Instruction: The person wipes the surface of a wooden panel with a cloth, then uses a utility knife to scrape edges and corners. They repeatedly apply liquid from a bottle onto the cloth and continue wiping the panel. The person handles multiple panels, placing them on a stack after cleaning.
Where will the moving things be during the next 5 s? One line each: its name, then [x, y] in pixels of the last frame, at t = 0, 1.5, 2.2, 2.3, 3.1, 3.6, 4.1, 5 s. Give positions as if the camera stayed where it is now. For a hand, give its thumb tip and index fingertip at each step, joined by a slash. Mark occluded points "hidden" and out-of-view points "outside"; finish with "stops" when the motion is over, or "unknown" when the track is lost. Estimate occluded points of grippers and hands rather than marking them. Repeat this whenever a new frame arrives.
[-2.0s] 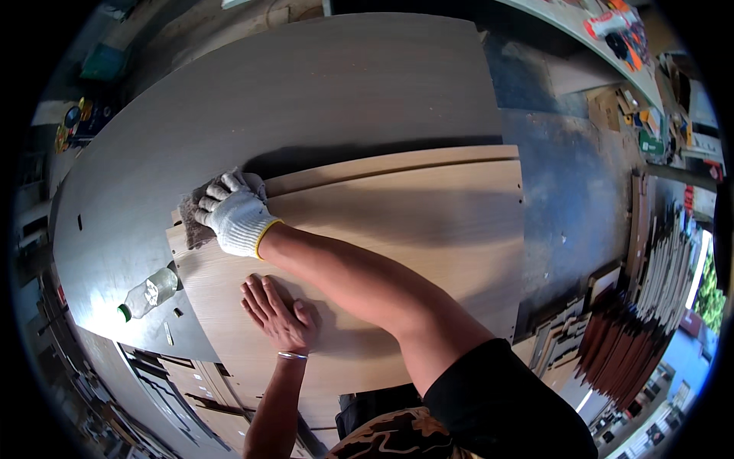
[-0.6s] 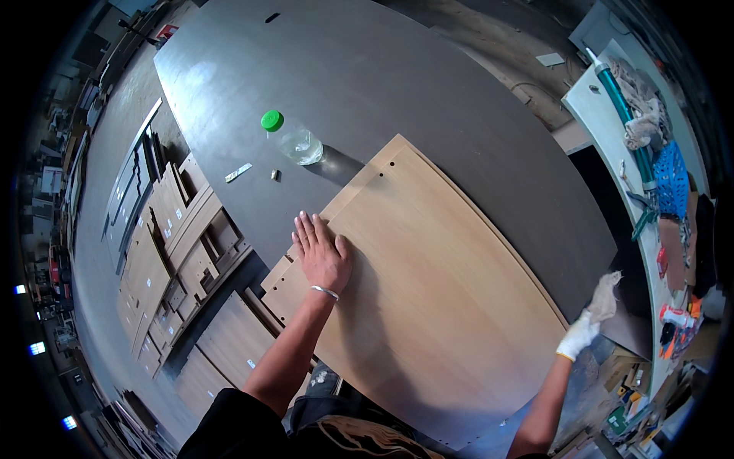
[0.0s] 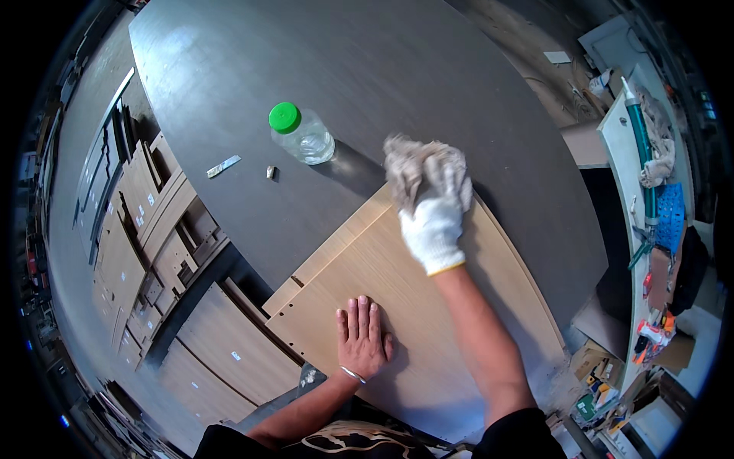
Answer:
grey-beige cloth: [427, 172] [343, 230] [444, 167] [446, 158] [332, 244] [293, 305] [278, 263] [301, 289]
left hand: [388, 337]/[373, 303] [395, 339]/[378, 302] [393, 331]/[376, 294] [396, 334]/[379, 296] [410, 348]/[411, 313] [420, 332]/[420, 301] [423, 333]/[422, 305] [425, 344]/[431, 313]
right hand: [398, 211]/[401, 179] [331, 244]/[330, 222] [425, 194]/[430, 171] [439, 187]/[439, 160] [349, 270]/[335, 252] [316, 322]/[297, 308] [312, 299]/[297, 289] [319, 308]/[297, 300]

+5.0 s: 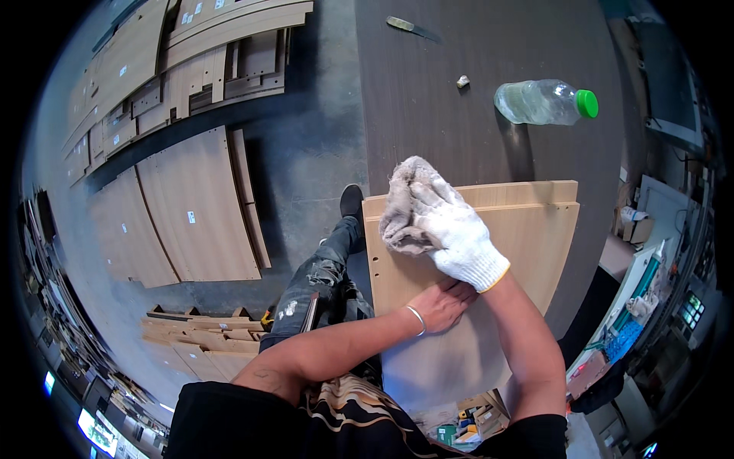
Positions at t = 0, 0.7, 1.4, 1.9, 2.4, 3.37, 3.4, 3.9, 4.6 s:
grey-beige cloth: [407, 207] [258, 254] [304, 263] [464, 370] [466, 350] [330, 393] [318, 392] [396, 338] [402, 395]
left hand: [454, 316]/[469, 291] [461, 309]/[482, 280] [444, 301]/[473, 278] [426, 249]/[452, 215] [424, 230]/[444, 193] [443, 268]/[472, 284] [446, 276]/[473, 292] [466, 284]/[485, 303] [463, 291]/[485, 310]
right hand: [415, 237]/[392, 215] [291, 267]/[275, 237] [359, 259]/[358, 234] [451, 373]/[463, 369] [450, 355]/[469, 350] [327, 392]/[329, 388] [323, 390]/[324, 385] [391, 320]/[409, 343] [405, 385]/[405, 396]

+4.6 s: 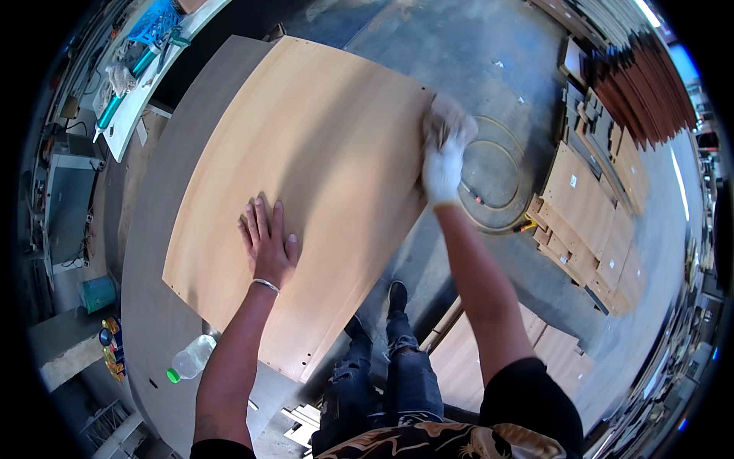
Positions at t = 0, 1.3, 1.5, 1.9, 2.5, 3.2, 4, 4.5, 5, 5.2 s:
grey-beige cloth: [448, 126] [394, 225] [305, 366] [407, 335] [323, 388] [328, 314] [318, 370] [313, 386] [299, 266] [249, 279]
left hand: [290, 235]/[277, 200] [299, 216]/[283, 187] [299, 217]/[282, 188] [341, 323]/[342, 293] [366, 429]/[366, 417] [256, 342]/[248, 321] [261, 347]/[250, 322] [263, 349]/[254, 322] [280, 326]/[250, 321] [277, 328]/[246, 326]
right hand: [433, 140]/[448, 118] [359, 276]/[372, 246] [299, 386]/[295, 365] [422, 337]/[415, 324] [332, 397]/[319, 386] [338, 348]/[315, 345] [328, 375]/[310, 376] [321, 394]/[309, 391] [305, 291]/[286, 276] [261, 307]/[240, 297]

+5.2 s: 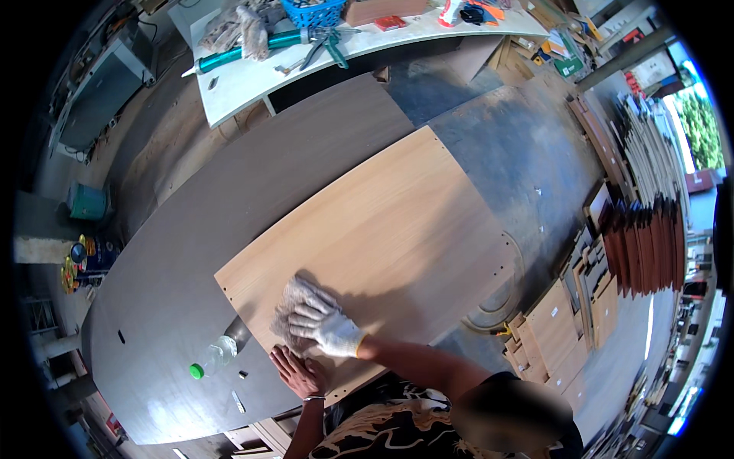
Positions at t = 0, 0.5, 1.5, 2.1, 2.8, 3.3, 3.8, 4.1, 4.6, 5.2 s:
grey-beige cloth: [303, 312] [451, 185] [475, 253] [528, 218] [424, 258] stops
left hand: [309, 359]/[280, 347] [288, 348]/[265, 340] [353, 222]/[343, 198] [361, 302]/[349, 277] [348, 208]/[336, 194] [348, 212]/[336, 196] [349, 212]/[336, 195] [352, 212]/[337, 194] stops
right hand: [311, 341]/[295, 327] [454, 203]/[457, 183] [471, 274]/[472, 248] [537, 210]/[526, 208] [452, 179]/[446, 176] [457, 168]/[450, 168] [450, 159]/[447, 162] [450, 157]/[449, 160] stops

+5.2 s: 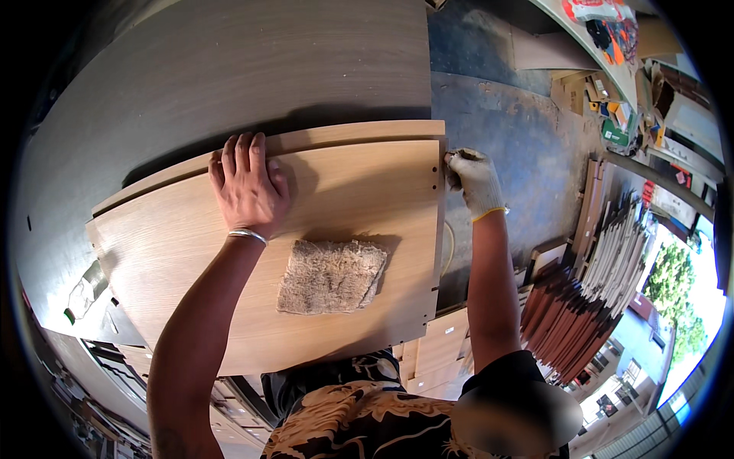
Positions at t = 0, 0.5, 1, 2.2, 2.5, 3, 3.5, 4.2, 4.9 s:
grey-beige cloth: [331, 275] [331, 275] [331, 275] [331, 275] [326, 274] [353, 236] [436, 251] [456, 269] [558, 172]
light wooden panel with drilled holes: [281, 255] [281, 255] [281, 255] [281, 255] [263, 236] [249, 257] [264, 232] [273, 242] [275, 266]
left hand: [269, 164]/[258, 130] [268, 164]/[258, 129] [264, 161]/[255, 130] [199, 250]/[174, 231] [158, 318]/[151, 323] [287, 346]/[284, 325] [281, 318]/[276, 306] [337, 333]/[328, 325] [360, 410]/[339, 409]
right hand: [449, 155]/[447, 161] [445, 142]/[447, 150] [442, 150]/[440, 154] [466, 153]/[469, 137] [356, 278]/[360, 245] [355, 245]/[346, 224] [435, 249]/[440, 226] [453, 259]/[459, 236] [562, 136]/[542, 122]

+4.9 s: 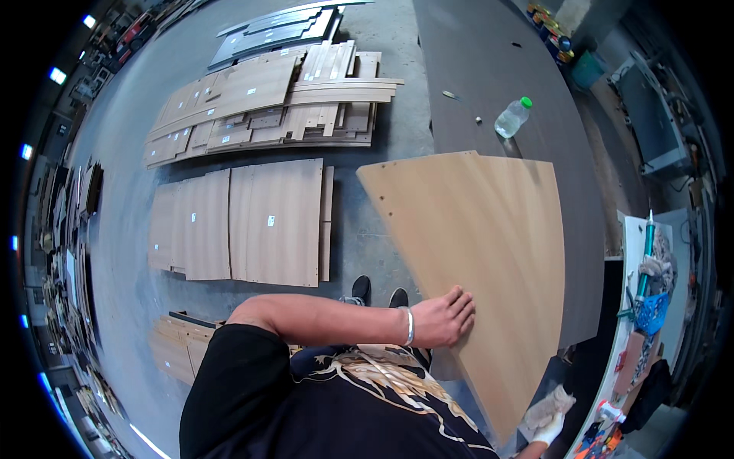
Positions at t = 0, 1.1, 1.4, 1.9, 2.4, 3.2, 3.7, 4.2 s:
grey-beige cloth: [547, 411] [504, 301] hidden hidden hidden hidden hidden hidden
light wooden panel with drilled holes: [487, 270] [270, 236] [291, 226] [290, 246] [272, 228] [268, 231] [250, 230] [213, 231]
left hand: [453, 327]/[471, 310] [234, 262]/[226, 260] [223, 230]/[217, 230] [245, 244]/[245, 249] [238, 263]/[235, 262] [227, 280]/[224, 291] [244, 281]/[238, 295] [223, 279]/[226, 286]
right hand: [558, 407]/[556, 399] [395, 266]/[397, 249] [342, 244]/[332, 247] [331, 234]/[329, 237] [310, 232]/[319, 224] [281, 244]/[295, 228] [263, 243]/[273, 227] [230, 244]/[237, 227]

